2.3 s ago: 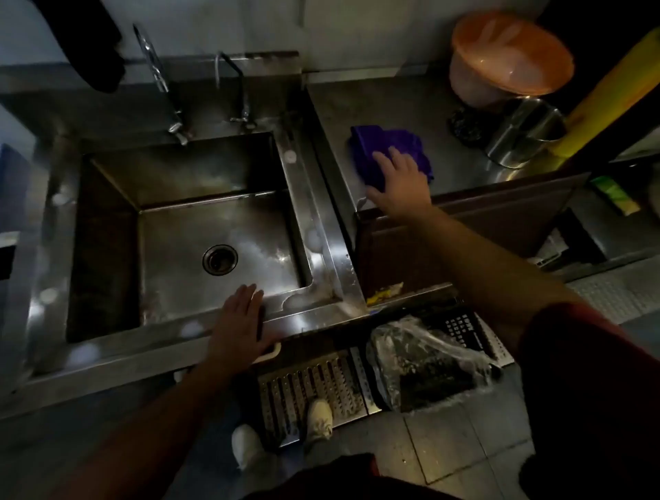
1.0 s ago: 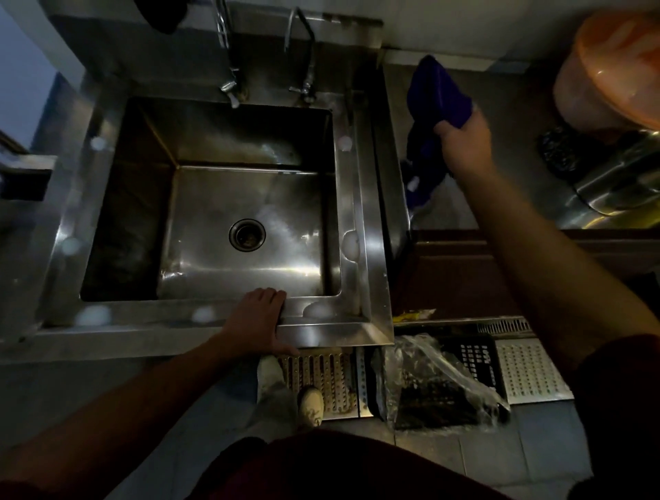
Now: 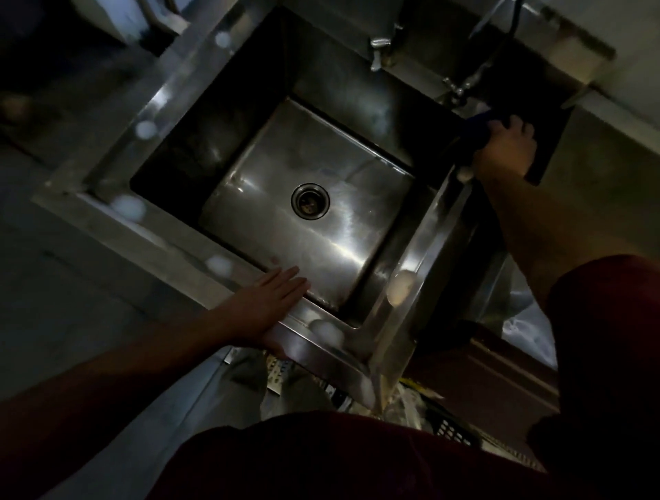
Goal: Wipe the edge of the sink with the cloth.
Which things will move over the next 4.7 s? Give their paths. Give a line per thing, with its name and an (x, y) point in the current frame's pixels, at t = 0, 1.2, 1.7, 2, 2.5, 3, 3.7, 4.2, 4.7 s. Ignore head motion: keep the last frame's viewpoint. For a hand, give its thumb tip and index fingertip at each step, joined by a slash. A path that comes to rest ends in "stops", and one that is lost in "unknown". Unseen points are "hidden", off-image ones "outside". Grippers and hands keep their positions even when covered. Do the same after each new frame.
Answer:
purple cloth: (483, 136) (415, 259) (433, 232) (462, 180) (423, 253) (384, 307) (427, 239) (370, 335) (404, 273)
left hand: (289, 359)/(304, 284) (288, 355)/(300, 293) (293, 330)/(302, 289) stops
right hand: (481, 157)/(492, 132) (389, 272)/(402, 261) (397, 246)/(419, 224) (430, 192)/(447, 176) (384, 272)/(401, 250) (354, 330)/(373, 306) (395, 259)/(411, 236) (347, 363)/(361, 335) (377, 295)/(395, 271)

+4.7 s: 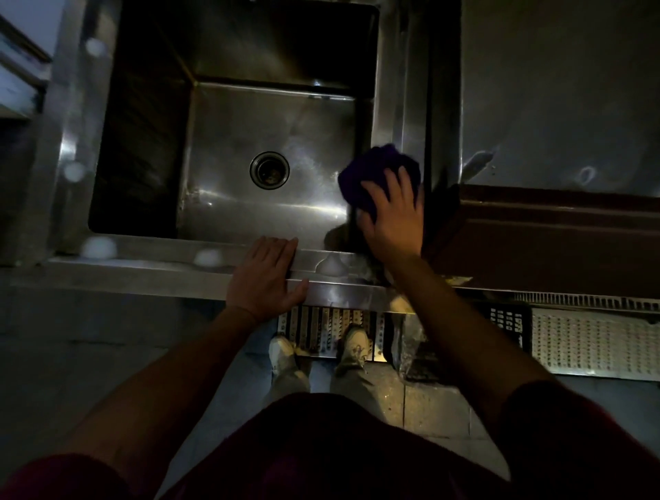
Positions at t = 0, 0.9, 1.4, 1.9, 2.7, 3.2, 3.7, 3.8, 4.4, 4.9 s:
purple cloth: (377, 178) (357, 245) (358, 252) (344, 262) (276, 256) (307, 263) (366, 273) (364, 275) (318, 269) (311, 264)
left hand: (303, 278)/(287, 242) (303, 280)/(288, 242) (305, 279)/(288, 240) (210, 258)/(202, 232) (183, 259)/(173, 238) (183, 257)/(174, 239) (182, 258)/(174, 239) (181, 259)/(174, 239) (180, 263)/(170, 237) (175, 265)/(164, 238)
right hand: (364, 212)/(369, 183) (346, 266)/(350, 238) (352, 276)/(355, 253) (356, 254)/(358, 244) (257, 283)/(264, 252) (282, 284)/(298, 257) (351, 303)/(366, 270) (339, 300)/(358, 271) (303, 300)/(313, 264) (283, 286)/(301, 259)

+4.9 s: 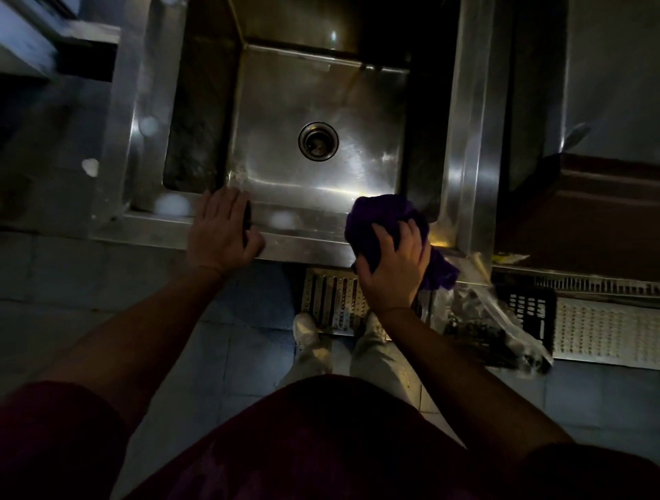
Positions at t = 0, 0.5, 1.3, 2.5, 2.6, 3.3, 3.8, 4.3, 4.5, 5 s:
purple cloth: (390, 233) (349, 229) (332, 232) (336, 219) (330, 197) (347, 226) (263, 218) (302, 224) (231, 196) (210, 210)
left hand: (253, 228)/(239, 200) (254, 229)/(239, 198) (253, 229)/(239, 199) (255, 226)/(238, 195) (254, 227)/(237, 196) (254, 227)/(233, 190) (127, 222)/(86, 202) (128, 220)/(95, 205) (127, 220)/(101, 207) (131, 221)/(94, 205)
right hand: (361, 253)/(378, 228) (341, 246)/(344, 222) (313, 257)/(312, 224) (328, 229)/(327, 205) (325, 200)/(323, 180) (341, 254)/(347, 232) (232, 244)/(233, 212) (288, 254)/(295, 223) (228, 217)/(229, 183) (207, 239)/(205, 213)

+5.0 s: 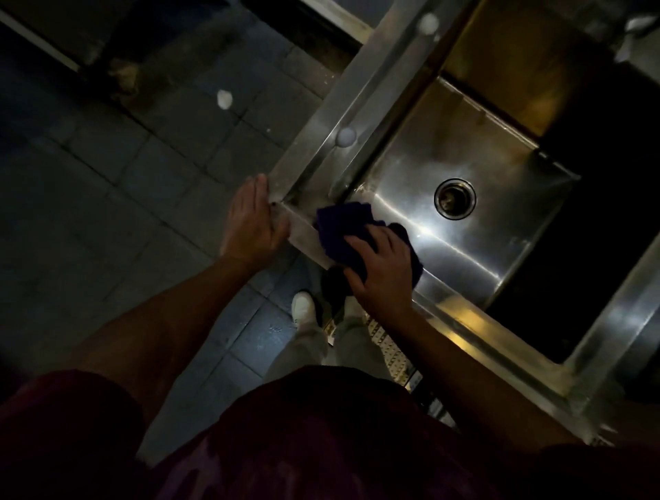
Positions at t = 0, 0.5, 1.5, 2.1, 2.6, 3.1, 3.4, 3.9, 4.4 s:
purple cloth: (359, 242) (395, 263) (334, 218) (474, 319) (372, 257) (386, 265) (388, 255) (347, 218) (384, 241)
left hand: (285, 214)/(260, 181) (293, 188)/(277, 164) (284, 178)/(278, 147) (288, 185)/(289, 153) (288, 184)/(290, 155) (287, 183)/(286, 152) (286, 183)/(286, 153) (286, 180)/(287, 150) (305, 148)/(298, 116)
right hand: (345, 269)/(351, 240) (374, 278)/(383, 247) (310, 233)/(319, 203) (445, 331)/(474, 311) (326, 269)/(348, 234) (356, 293)/(371, 258) (373, 265)/(393, 237) (321, 230)/(334, 195) (379, 224)/(388, 212)

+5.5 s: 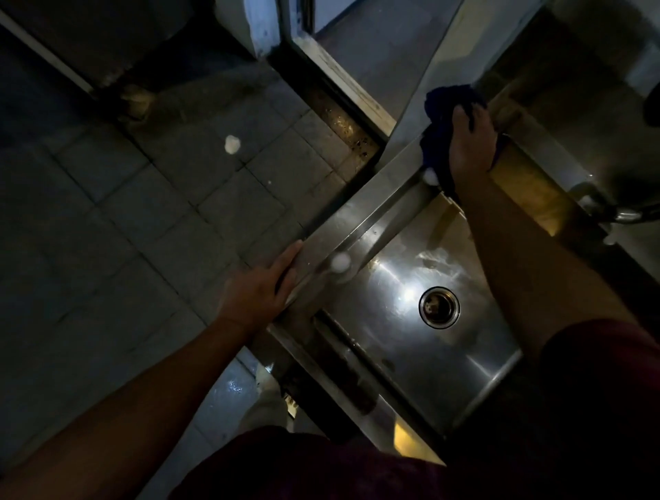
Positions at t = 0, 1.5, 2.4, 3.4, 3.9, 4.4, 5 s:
purple cloth: (454, 132) (377, 215) (322, 361) (384, 449) (319, 388) (381, 457) (322, 370)
left hand: (294, 271)/(297, 238) (292, 273)/(294, 239) (252, 289)/(260, 278) (253, 293)/(253, 286) (258, 292)/(255, 293) (256, 292)/(253, 289) (256, 293)/(259, 292)
right hand: (458, 111)/(465, 107) (366, 222)/(371, 206) (308, 383)/(318, 357) (346, 465)/(362, 421) (273, 412)/(282, 392) (331, 456)/(362, 416) (299, 361)/(316, 342)

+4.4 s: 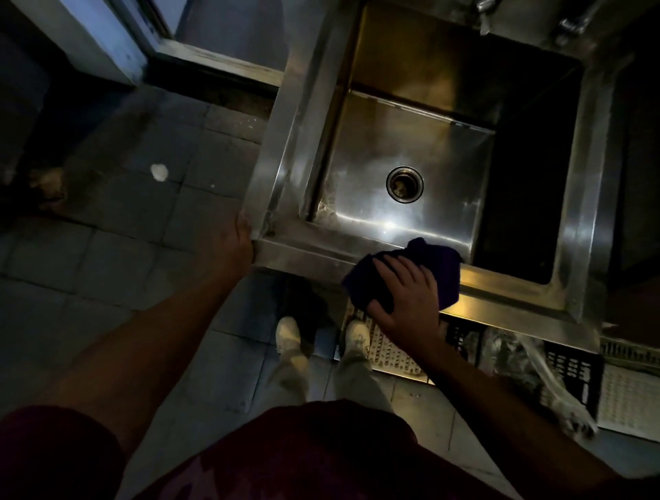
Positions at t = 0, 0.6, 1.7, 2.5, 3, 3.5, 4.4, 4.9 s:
purple cloth: (407, 275) (329, 244) (279, 208) (327, 252) (443, 287) (360, 260) (362, 262) (366, 263)
left hand: (241, 214)/(240, 224) (243, 218)/(247, 224) (240, 211)/(254, 214) (241, 214)/(250, 226) (239, 216)/(247, 221) (241, 214)/(251, 228) (241, 216)/(246, 215) (239, 217)/(241, 218)
right hand: (372, 298)/(378, 260) (306, 246)/(313, 229) (274, 225)/(275, 205) (273, 264)/(281, 241) (422, 288)/(439, 277) (294, 252)/(309, 231) (310, 255)/(324, 235) (339, 256)/(337, 240)

